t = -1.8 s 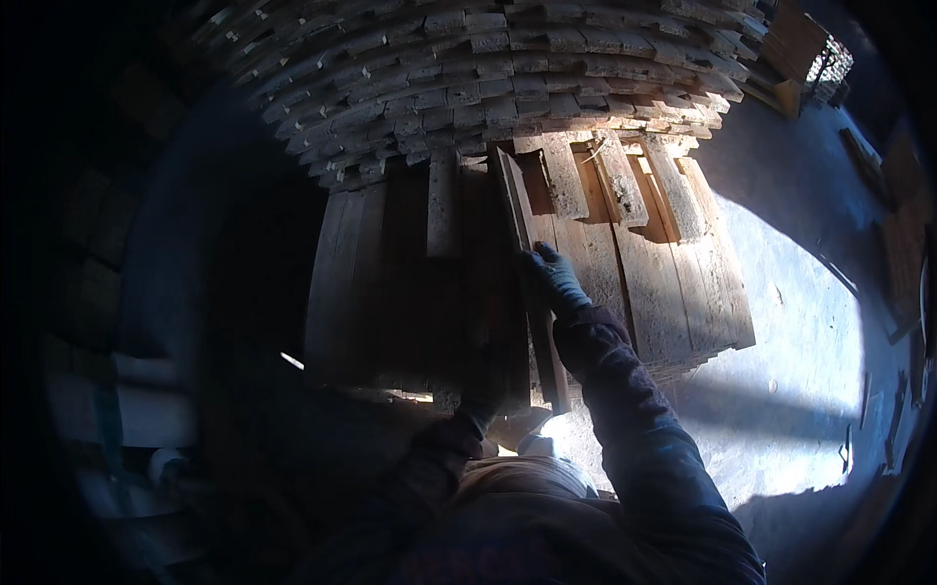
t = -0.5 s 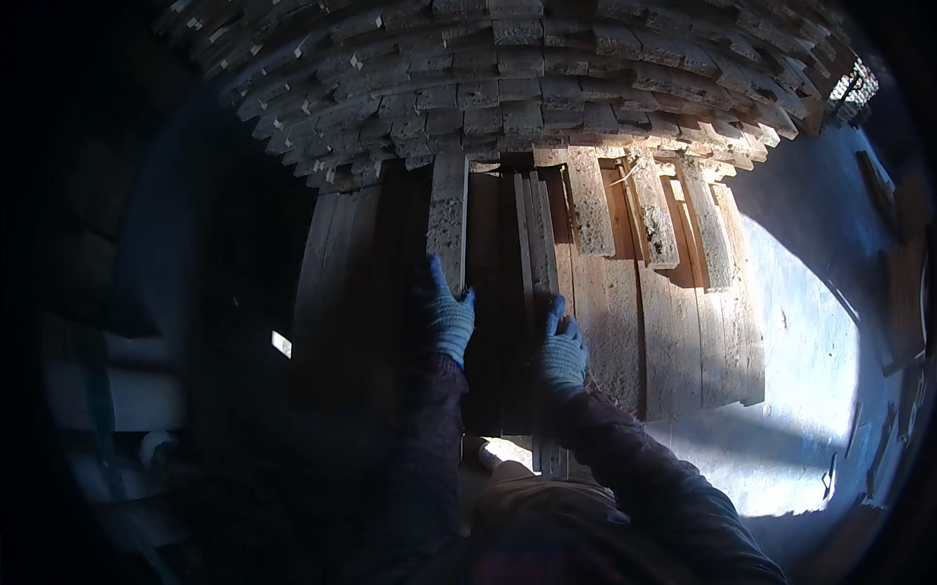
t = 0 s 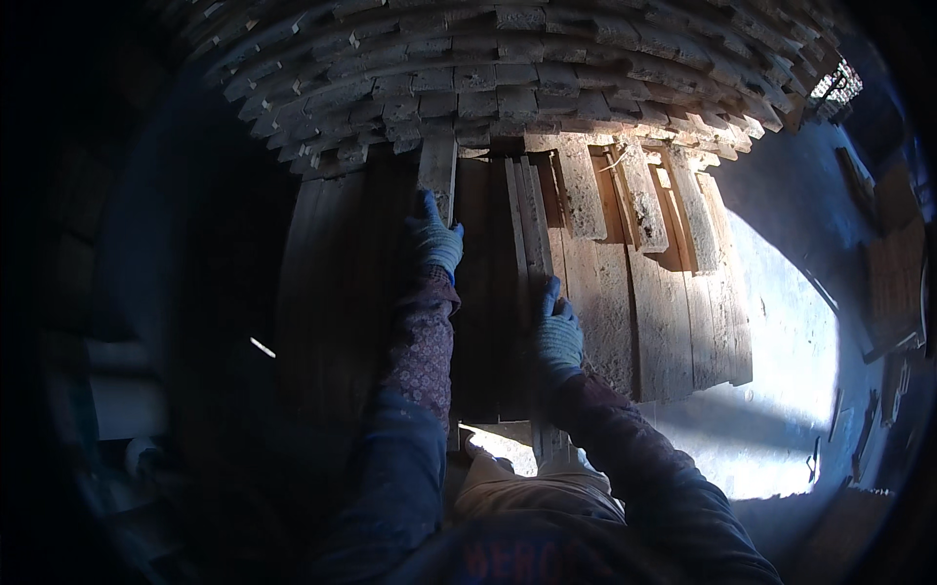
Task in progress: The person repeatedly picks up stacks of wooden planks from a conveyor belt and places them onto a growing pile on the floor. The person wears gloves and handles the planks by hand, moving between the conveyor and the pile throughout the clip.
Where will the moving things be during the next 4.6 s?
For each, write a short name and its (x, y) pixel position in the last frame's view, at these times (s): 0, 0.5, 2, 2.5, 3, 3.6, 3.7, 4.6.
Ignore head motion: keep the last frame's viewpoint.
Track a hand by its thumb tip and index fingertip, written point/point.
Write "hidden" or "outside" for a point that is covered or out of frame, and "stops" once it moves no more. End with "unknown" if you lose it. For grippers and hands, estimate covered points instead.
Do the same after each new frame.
thick bundle of wooden planks: (537, 290) (507, 297) (473, 272) (479, 273) (475, 274) stops
thin stack of wooden planks: (435, 197) (414, 328) hidden hidden hidden hidden hidden hidden
rough wooden plank: (580, 187) (580, 187) (600, 284) (498, 276) hidden hidden hidden hidden
left hand: (456, 226)/(420, 195) (422, 304)/(404, 293) (506, 287)/(454, 248) (512, 298)/(458, 239) (499, 300)/(451, 249) (498, 310)/(459, 249) (494, 304)/(448, 249) (498, 296)/(450, 239)
right hand: (518, 335)/(559, 279) (482, 316)/(532, 264) (576, 370)/(615, 321) (536, 294)/(550, 277) (617, 187)/(638, 152) (617, 169)/(635, 169) (615, 168)/(637, 166) (615, 207)/(640, 205)

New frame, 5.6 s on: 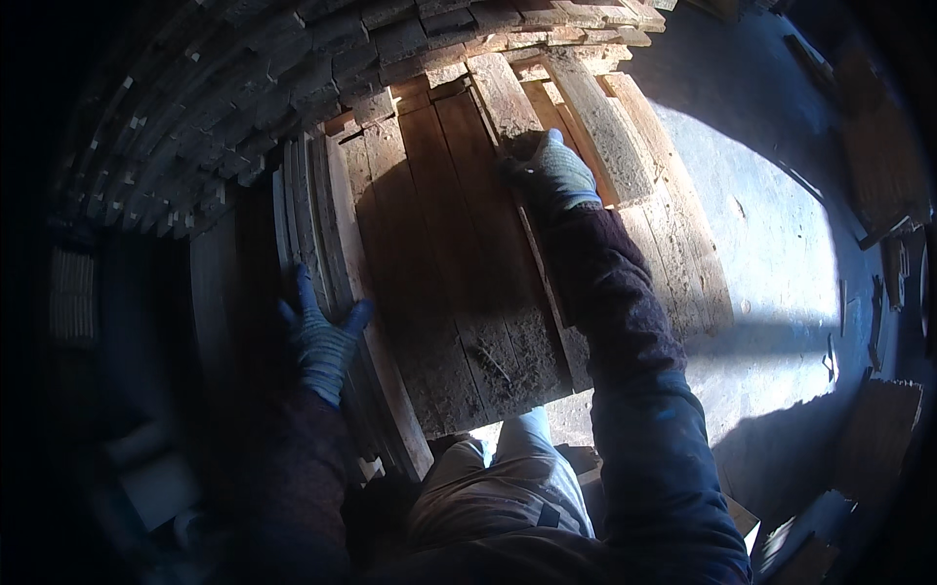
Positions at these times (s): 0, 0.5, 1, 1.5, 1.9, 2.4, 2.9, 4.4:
thick bundle of wooden planks: (337, 292) (322, 309) (332, 294) (333, 288) (334, 304) (366, 281) (341, 295) (378, 296)
rough knotty wooden plank: (527, 154) (502, 165) (512, 125) (518, 126) (575, 264) (396, 269) hidden hidden
left hand: (365, 309)/(298, 268) (353, 300)/(286, 265) (372, 317)/(302, 272) (359, 312)/(294, 267) (364, 313)/(297, 274) (389, 281)/(318, 246) (389, 319)/(316, 267) (323, 339)/(309, 306)
right hand: (498, 163)/(536, 143) (473, 172)/(520, 149) (479, 123)/(529, 80) (491, 114)/(533, 89) (545, 264)/(568, 243) (373, 227)/(393, 225) (559, 111)/(598, 101) (444, 295)/(453, 270)

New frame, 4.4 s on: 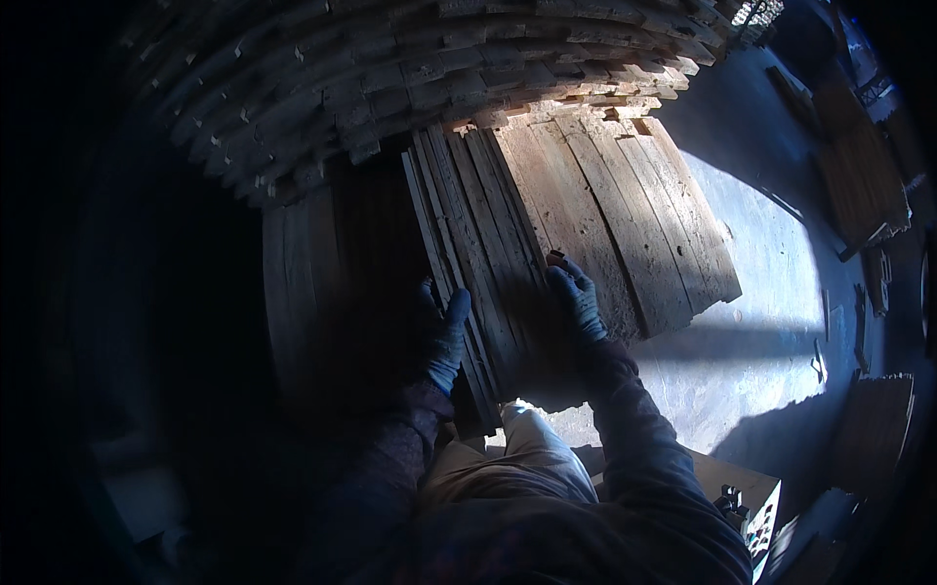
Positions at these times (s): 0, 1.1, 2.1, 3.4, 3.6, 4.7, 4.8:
thick bundle of wooden planks: (490, 271) (610, 530) outside outside stops
small bundle of pale planks: hidden hidden hidden outside outside (242, 526) (255, 528)
left hand: (468, 292)/(426, 276) (523, 485)/(558, 477) outside outside (748, 540)/(752, 528) (708, 358)/(698, 368) (669, 366)/(661, 377)
right hand: (548, 270)/(549, 255) outside/(641, 559) outside outside outside (254, 492)/(262, 504) (265, 506)/(273, 516)

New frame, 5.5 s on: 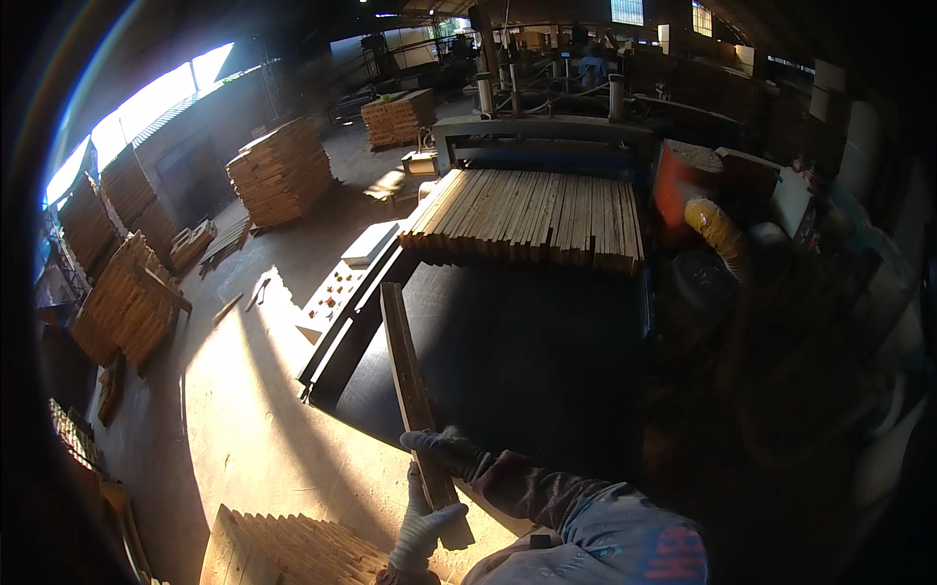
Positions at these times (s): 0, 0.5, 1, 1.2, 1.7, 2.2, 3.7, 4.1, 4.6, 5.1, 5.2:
small bundle of pale planks: (417, 409) (359, 452) (430, 355) (391, 352) (345, 337) (342, 327) hidden hidden hidden hidden hidden
left hand: (462, 508)/(425, 459) (390, 555)/(342, 515) (265, 498)/(300, 485) (247, 456)/(267, 452) (215, 431)/(235, 440) (206, 434)/(229, 445) unknown
right hand: (404, 437)/(409, 419) (353, 484)/(362, 475) (419, 364)/(422, 366) (381, 356)/(386, 360) (329, 333)/(345, 335) (321, 324)/(342, 327) outside (292, 570)/(304, 576) outside outside outside

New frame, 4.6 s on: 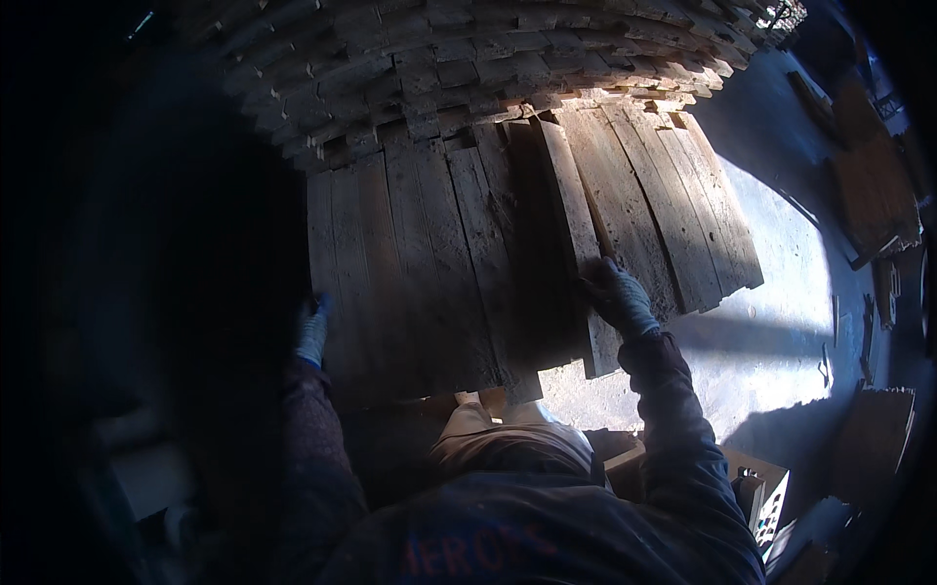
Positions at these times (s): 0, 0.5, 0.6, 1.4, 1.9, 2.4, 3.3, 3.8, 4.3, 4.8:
bundle of rough wooden planks: (578, 241) (567, 235) (571, 235) (562, 241) (506, 250) (557, 250) (711, 532) outside outside hidden
bundle of smooth wooden planks: (325, 285) (355, 273) (365, 269) (369, 287) (372, 282) (440, 262) (678, 387) outside (737, 583) hidden
left hand: (322, 294)/(315, 294) (357, 285)/(353, 285) (364, 284)/(358, 283) (370, 300)/(362, 289) (383, 303)/(333, 267) (460, 310)/(405, 257) (632, 393)/(667, 317) outside (701, 584)/(734, 573) (457, 239)/(419, 213)
right hand: (578, 285)/(594, 269) (566, 241)/(585, 214) (568, 231)/(575, 215) (548, 245)/(538, 221) (504, 257)/(499, 218) (530, 291)/(566, 227) (698, 544)/(732, 530) outside (693, 575)/outside (775, 483)/(790, 475)

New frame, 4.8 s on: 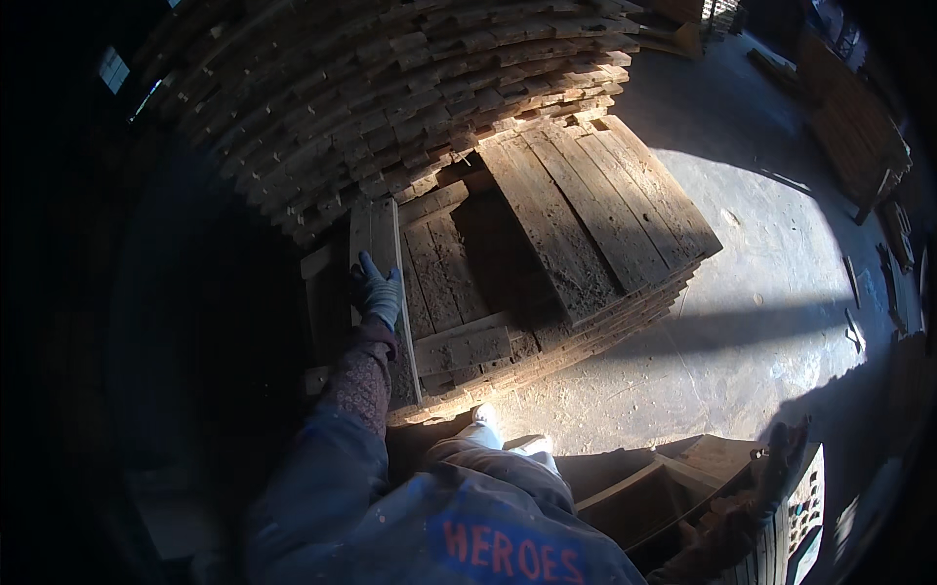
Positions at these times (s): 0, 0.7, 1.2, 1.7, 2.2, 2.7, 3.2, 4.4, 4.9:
bundle of grey wooden planks: (382, 292) (407, 305) (396, 307) (434, 289) (428, 288) (405, 269) (416, 279) stops
few rough wooden planks: (542, 227) (549, 212) (558, 207) (585, 213) (455, 274) hidden hidden hidden hidden
bundle of dusty wooden planks: (644, 190) (644, 190) (644, 190) (644, 190) (644, 190) (651, 185) (658, 185) (584, 204) (590, 213)
left hand: (401, 271)/(370, 255) (395, 317)/(396, 312) (419, 314)/(385, 310) (453, 302)/(411, 291) (443, 295)/(397, 276) (508, 257)/(468, 225) (578, 217)/(575, 222) (530, 244)/(493, 231) (575, 230)/(566, 231)
right hand: (774, 435)/(795, 422) (539, 236)/(554, 207) (560, 226)/(566, 208) (563, 218)/(568, 182) (447, 271)/(452, 269) (659, 178)/(664, 183) (664, 187)/(660, 190) (570, 227)/(593, 182) (603, 206)/(613, 188)

